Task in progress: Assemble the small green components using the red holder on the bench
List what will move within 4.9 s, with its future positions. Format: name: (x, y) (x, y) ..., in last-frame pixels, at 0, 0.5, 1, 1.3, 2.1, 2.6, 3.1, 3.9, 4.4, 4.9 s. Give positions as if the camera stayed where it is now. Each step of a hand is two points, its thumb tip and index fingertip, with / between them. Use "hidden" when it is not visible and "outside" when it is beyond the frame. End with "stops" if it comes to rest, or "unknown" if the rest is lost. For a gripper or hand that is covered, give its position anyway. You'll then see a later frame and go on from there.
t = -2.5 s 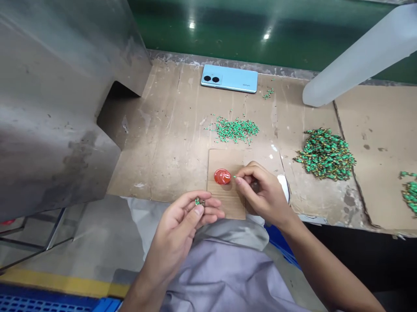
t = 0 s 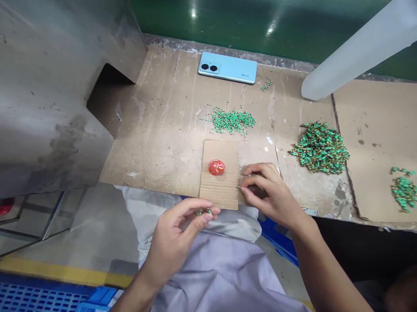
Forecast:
green and gold beaded component: (209, 211) (206, 212) (214, 226) (216, 223) (217, 230) (220, 232) (221, 236) (221, 238) (220, 241) (218, 243)
green and gold beaded component: (201, 212) (196, 211) (190, 223) (196, 224) (192, 226) (195, 228) hidden hidden hidden hidden
tiny green pin piece: (238, 186) (240, 187) (239, 214) (232, 217) (222, 224) (220, 229) hidden hidden hidden hidden
left hand: (212, 211)/(213, 208) (210, 214)/(208, 209) (217, 226)/(215, 221) (218, 220)/(216, 210) (222, 229)/(216, 220) (222, 233)/(216, 222) (230, 238)/(225, 232) (228, 236)/(222, 234) (222, 241)/(219, 236) (221, 248)/(218, 241)
right hand: (242, 187)/(242, 189) (243, 186)/(243, 189) (243, 212)/(241, 216) (233, 217)/(234, 226) (222, 224)/(225, 233) (220, 229)/(224, 238) (221, 232)/(224, 241) (224, 235)/(218, 243) (217, 249)/(216, 246) (219, 247)/(212, 244)

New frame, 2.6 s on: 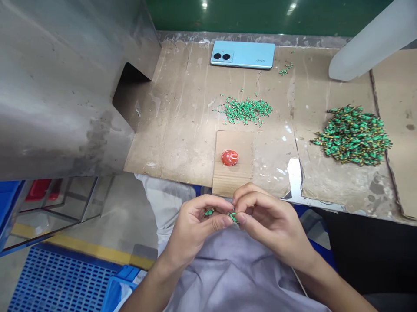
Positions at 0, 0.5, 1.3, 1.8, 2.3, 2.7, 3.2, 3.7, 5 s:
green and gold beaded component: (233, 218) (234, 221) (235, 223) (233, 224) (232, 226) (233, 232) (231, 243) (236, 241) (388, 138)
green and gold beaded component: (208, 212) hidden hidden hidden hidden hidden hidden hidden (198, 216)
left hand: (236, 219)/(230, 208) (243, 224)/(239, 217) (241, 221)/(236, 219) (235, 224)/(232, 220) (235, 231)/(231, 223) (239, 243)/(230, 232) (234, 244)/(228, 247) (235, 238)/(232, 244) (205, 215)/(203, 200)
right hand: (233, 214)/(237, 222) (235, 217)/(237, 225) (237, 220)/(232, 227) (231, 233)/(229, 229) (232, 230)/(226, 225) (236, 237)/(230, 235) (234, 247)/(230, 251) (234, 247)/(232, 253) (380, 123)/(378, 125)

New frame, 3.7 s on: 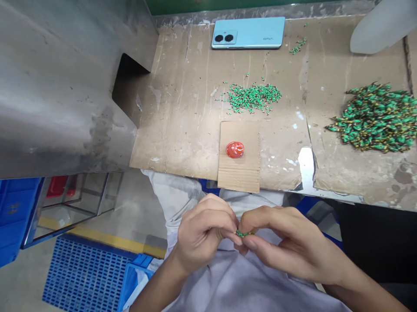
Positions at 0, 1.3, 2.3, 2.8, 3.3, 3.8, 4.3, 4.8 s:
green and gold beaded component: (242, 234) outside hidden hidden hidden hidden hidden hidden
green and gold beaded component: hidden (203, 209) (196, 212) hidden hidden hidden hidden (242, 221)
tiny green pin piece: hidden hidden hidden hidden hidden (252, 182) (249, 200) (245, 221)
left hand: (242, 231)/(239, 237) (210, 208)/(208, 193) (192, 208)/(205, 207) (198, 208)/(204, 205) (200, 208)/(208, 206) (223, 213)/(236, 210) (254, 228)/(246, 220) (250, 222)/(243, 224)
right hand: (240, 240)/(239, 246) (411, 101)/(409, 104) (266, 114)/(265, 120) (263, 115)/(261, 115) (263, 115)/(262, 116) (254, 175)/(254, 180) (250, 222)/(247, 230) (245, 218)/(245, 226)

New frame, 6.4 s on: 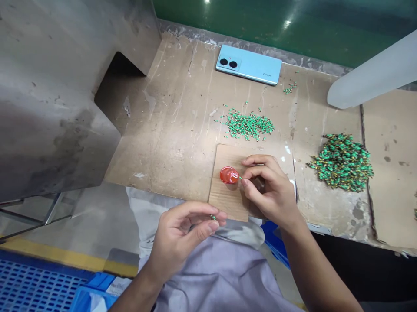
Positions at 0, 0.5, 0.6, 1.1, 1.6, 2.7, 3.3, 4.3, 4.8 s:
green and gold beaded component: (213, 217) (213, 217) (213, 217) (214, 222) (214, 225) (231, 244) (252, 244) (324, 273) (326, 277)
tiny green pin piece: (240, 178) (240, 178) (241, 178) (253, 180) (253, 184) (250, 240) (263, 246) hidden hidden
left hand: (219, 222)/(218, 215) (219, 219)/(219, 213) (218, 221)/(220, 214) (215, 224)/(221, 217) (213, 226)/(220, 222) (236, 247)/(235, 242) (251, 246)/(255, 232) (324, 273)/(344, 273) (327, 278)/(335, 277)
right hand: (241, 179)/(242, 183) (240, 178)/(242, 183) (242, 178)/(242, 183) (256, 181)/(258, 185) (256, 184)/(257, 188) (254, 237)/(256, 246) (260, 244)/(268, 255) (313, 265)/(330, 280) (321, 270)/(332, 285)

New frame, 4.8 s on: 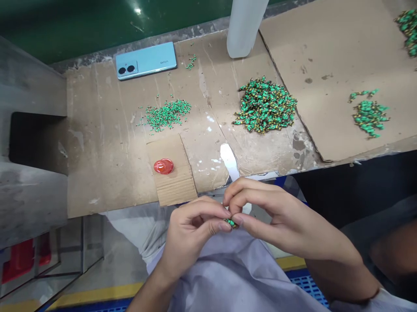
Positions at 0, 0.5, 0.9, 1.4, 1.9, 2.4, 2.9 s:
green and gold beaded component: (231, 222) (219, 218) (202, 226) (180, 239) (173, 245) (164, 250) (160, 254)
left hand: (234, 222)/(232, 219) (222, 221)/(216, 215) (206, 227)/(198, 223) (191, 247)/(178, 244) (170, 235)/(166, 249) (164, 251)/(158, 254) (154, 243)/(156, 257)
right hand: (231, 217)/(236, 227) (220, 222)/(222, 223) (203, 231)/(201, 232) (179, 245)/(181, 246) (176, 251)/(170, 253) (169, 256)/(162, 258) (163, 256)/(155, 262)

